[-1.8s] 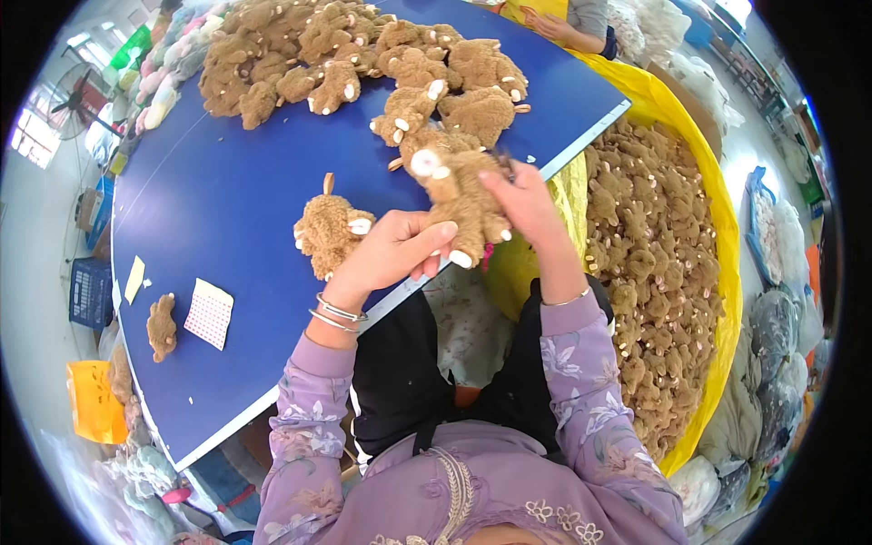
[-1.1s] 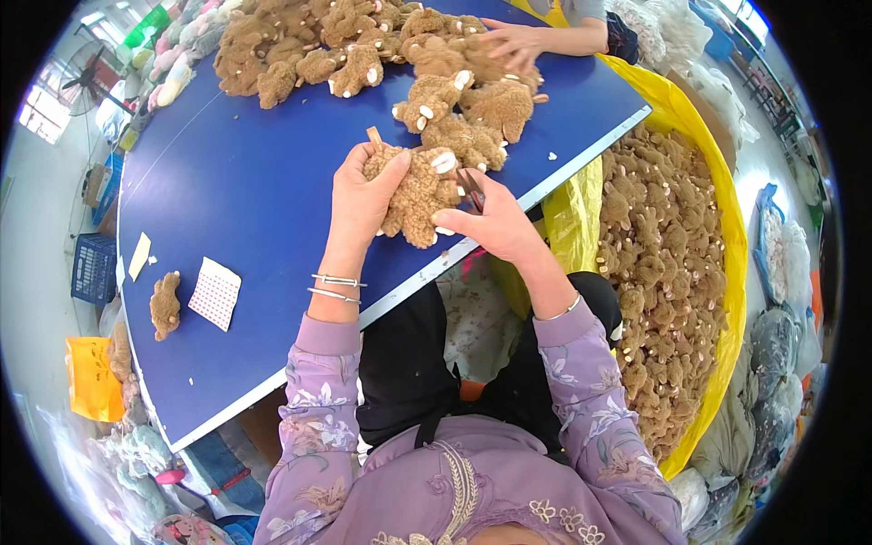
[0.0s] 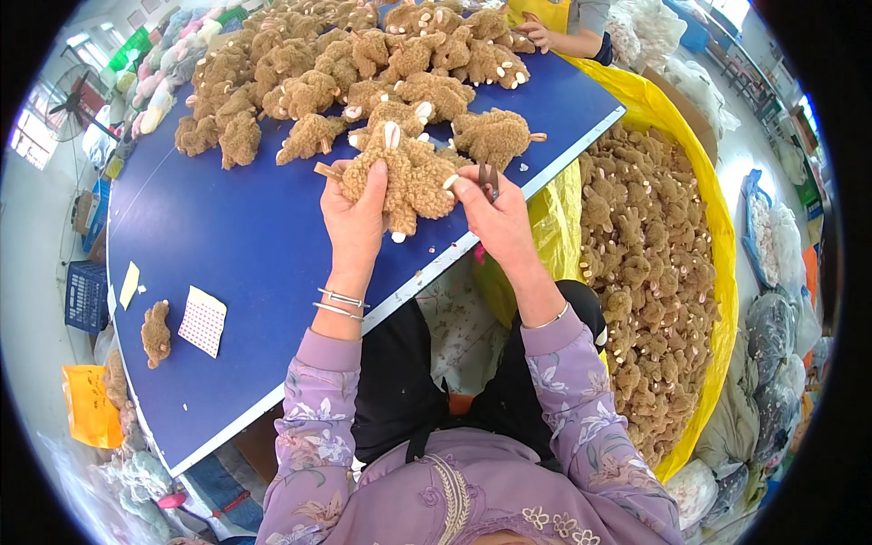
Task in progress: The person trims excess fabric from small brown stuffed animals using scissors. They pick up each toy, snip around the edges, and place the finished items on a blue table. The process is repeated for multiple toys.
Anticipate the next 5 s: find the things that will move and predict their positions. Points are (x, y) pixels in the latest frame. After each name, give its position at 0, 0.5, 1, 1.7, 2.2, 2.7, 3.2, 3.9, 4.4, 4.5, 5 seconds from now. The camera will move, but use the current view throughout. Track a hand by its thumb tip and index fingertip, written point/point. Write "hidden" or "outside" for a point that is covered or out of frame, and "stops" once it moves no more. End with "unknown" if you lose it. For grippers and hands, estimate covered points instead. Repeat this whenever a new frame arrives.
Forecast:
small dark thread snips with pink cord: (488, 183) (474, 196) (459, 218) (467, 241) (478, 217) (483, 206) (505, 186) (517, 178) (503, 176) (510, 175) (510, 183)
brown plush toy: (401, 180) (404, 183) (397, 183) (384, 198) (397, 195) (401, 194) (406, 193) (449, 169) (438, 176) (446, 168) (456, 162)
left hand: (379, 159)/(369, 169) (379, 164)/(370, 168) (375, 161)/(373, 159) (351, 158)/(354, 162) (374, 162)/(376, 168) (370, 160)/(371, 169) (374, 159)/(378, 169) (394, 166)/(411, 162) (410, 176)/(416, 182) (420, 183)/(419, 188) (440, 199)/(425, 181)
right hand: (462, 182)/(456, 179) (447, 215)/(452, 206) (433, 231)/(438, 211) (445, 252)/(462, 245) (448, 221)/(455, 198) (458, 205)/(468, 198) (477, 192)/(475, 191) (479, 184)/(478, 169) (473, 184)/(476, 187) (477, 178)/(482, 183) (480, 176)/(483, 180)

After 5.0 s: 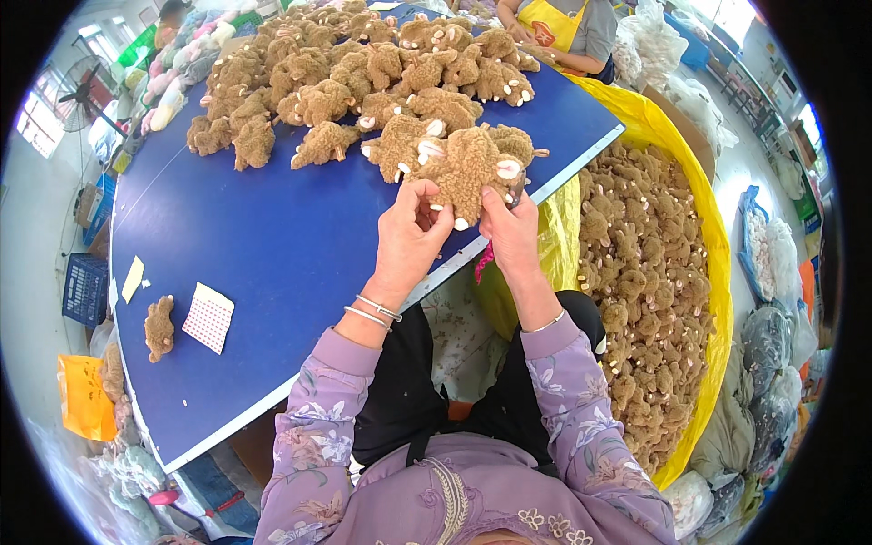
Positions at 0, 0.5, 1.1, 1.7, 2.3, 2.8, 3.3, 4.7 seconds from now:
small dark thread snips with pink cord: (514, 195) (532, 177) (531, 172) (488, 186) (497, 181) (506, 178) (507, 180) (474, 213)
brown plush toy: hidden hidden hidden (443, 194) (452, 201) (460, 213) (469, 216) (472, 218)
left hand: (448, 209)/(434, 191) (434, 215)/(449, 203) (409, 186)/(427, 192) (415, 191)/(416, 187) (438, 225)/(429, 201) (462, 231)/(455, 205) (465, 224)/(462, 201) (457, 209)/(453, 212)
right hand: (486, 187)/(488, 192) (507, 175)/(505, 181) (519, 169)/(512, 163) (472, 200)/(480, 191) (477, 188)/(482, 194) (483, 187)/(481, 196) (492, 180)/(493, 193) (476, 222)/(493, 230)

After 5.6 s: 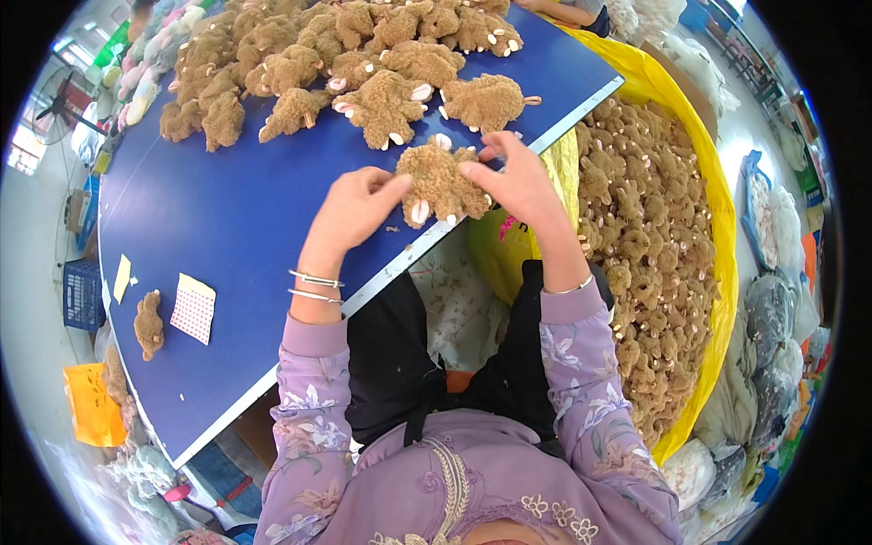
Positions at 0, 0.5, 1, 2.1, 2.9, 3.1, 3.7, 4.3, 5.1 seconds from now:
small dark thread snips with pink cord: (480, 157) (493, 146) (491, 143) (499, 135) (469, 186) (453, 188) (474, 165) (468, 202) (454, 169)
brown plush toy: (440, 181) (446, 196) (417, 171) (449, 182) (378, 151) (390, 152) (404, 156) (392, 158) (394, 150)
left hand: (408, 181)/(396, 193) (439, 184)/(435, 164) (413, 163)/(420, 143) (448, 188)/(443, 156) (363, 139)/(374, 126) (381, 137)/(395, 124) (409, 151)/(418, 148) (383, 143)/(383, 133) (409, 148)/(399, 138)
right hand: (469, 164)/(489, 145) (466, 153)/(461, 154) (464, 147)/(459, 153) (472, 140)/(470, 149) (430, 189)/(443, 178) (415, 196)/(426, 165) (446, 165)/(457, 150) (453, 202)/(463, 191) (431, 188)/(450, 181)

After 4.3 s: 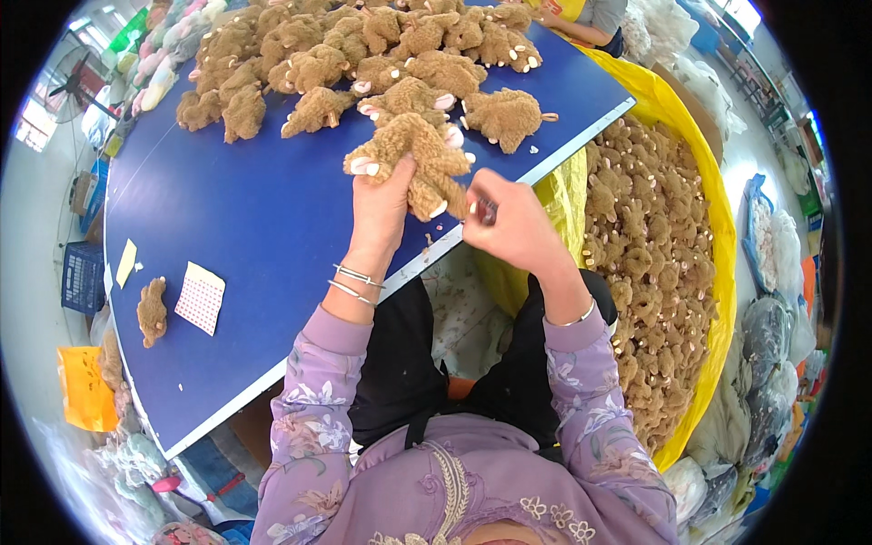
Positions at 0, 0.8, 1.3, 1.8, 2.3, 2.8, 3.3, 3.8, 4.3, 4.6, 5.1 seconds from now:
small dark thread snips with pink cord: (485, 210) (473, 178) (477, 194) (508, 181) (519, 157) (515, 146) (499, 165) (512, 162) (483, 192) (499, 183) (480, 189)
brown plush toy: (414, 162) (417, 155) (406, 148) (406, 150) (444, 160) (730, 262) hidden hidden hidden hidden hidden
brown plush toy: (407, 99) (407, 99) (407, 99) (407, 99) (407, 99) (411, 107) (442, 149) (403, 165) (416, 172) (402, 171) (399, 168)
left hand: (406, 147)/(406, 137) (432, 154)/(421, 144) (414, 145)/(406, 137) (410, 148)/(405, 128) (397, 140)/(424, 135) (406, 130)/(377, 107) (417, 164)/(410, 156) (393, 156)/(405, 146) (405, 159)/(415, 150) (382, 153)/(390, 142) (387, 155)/(396, 144)
right hand: (471, 210)/(481, 199) (450, 195)/(469, 189) (455, 194)/(475, 184) (473, 180)/(479, 179) (495, 160)/(496, 164) (498, 144)/(482, 150) (461, 172)/(462, 156) (473, 172)/(474, 166) (460, 187)/(471, 178) (467, 190)/(480, 188) (454, 201)/(441, 179)

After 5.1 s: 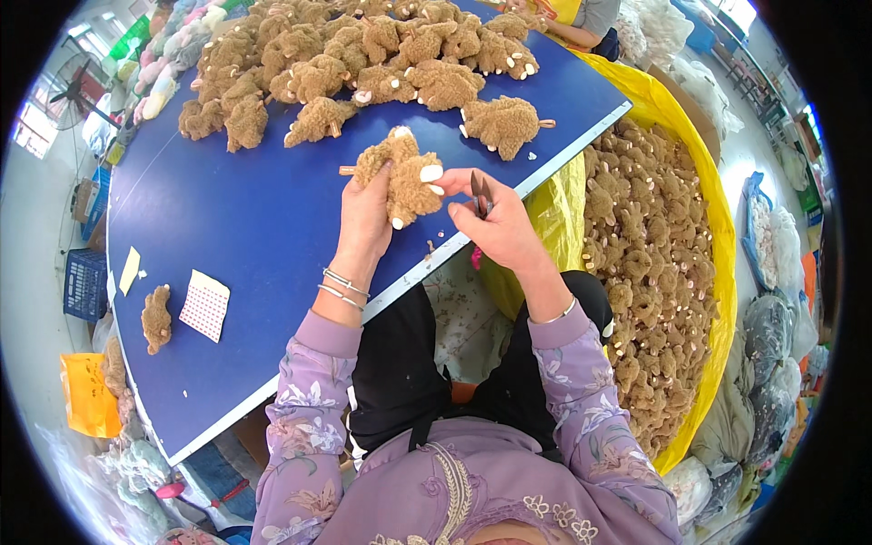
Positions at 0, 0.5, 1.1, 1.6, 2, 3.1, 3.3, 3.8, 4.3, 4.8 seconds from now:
small dark thread snips with pink cord: (480, 196) (461, 218) (464, 221) (523, 170) (510, 169) (505, 177) (492, 177) (549, 147) (482, 173) (478, 191)
brown plush toy: (402, 177) (417, 186) (398, 175) (429, 191) (434, 192) (435, 184) (415, 185) (734, 189) hidden hidden
brown plush toy: (319, 120) (319, 120) (319, 120) (319, 120) (319, 120) (319, 120) (319, 120) (327, 119) (422, 185) (423, 214)
left hand: (388, 163)/(397, 153) (412, 172)/(419, 165) (375, 154)/(381, 144) (417, 161)/(430, 164) (412, 163)/(424, 159) (417, 167)/(418, 149) (390, 153)/(403, 144) (334, 136)/(311, 112) (408, 184)/(417, 170) (390, 177)/(414, 178)
right hand: (454, 208)/(442, 187) (440, 230)/(439, 214) (451, 217)/(467, 208) (484, 175)/(488, 181) (476, 180)/(475, 183) (472, 183)/(474, 183) (462, 186)/(464, 186) (538, 137)/(519, 136) (451, 187)/(455, 162) (449, 211)/(443, 192)

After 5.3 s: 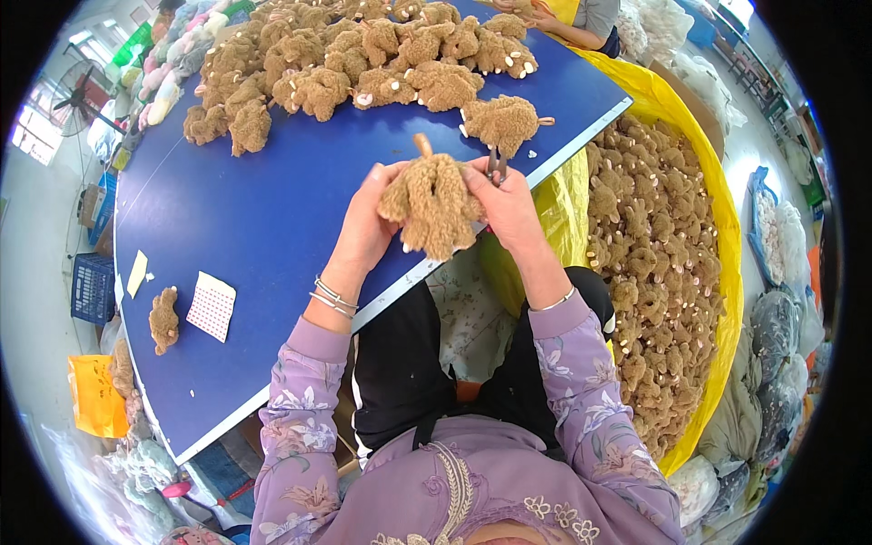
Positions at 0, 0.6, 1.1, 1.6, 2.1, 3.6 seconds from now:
small dark thread snips with pink cord: (496, 168) (508, 164) (514, 156) (483, 197) (459, 206) (453, 201)
brown plush toy: (433, 203) (422, 194) (433, 199) (390, 170) (391, 171) (381, 172)
left hand: (393, 168)/(420, 166) (441, 208)/(432, 174) (437, 212)/(442, 183) (400, 174)/(399, 151) (420, 187)/(411, 165) (402, 176)/(393, 160)
right hand: (464, 175)/(459, 178) (488, 159)/(467, 171) (478, 161)/(473, 161) (450, 196)/(462, 193) (437, 204)/(447, 191) (425, 214)/(445, 215)

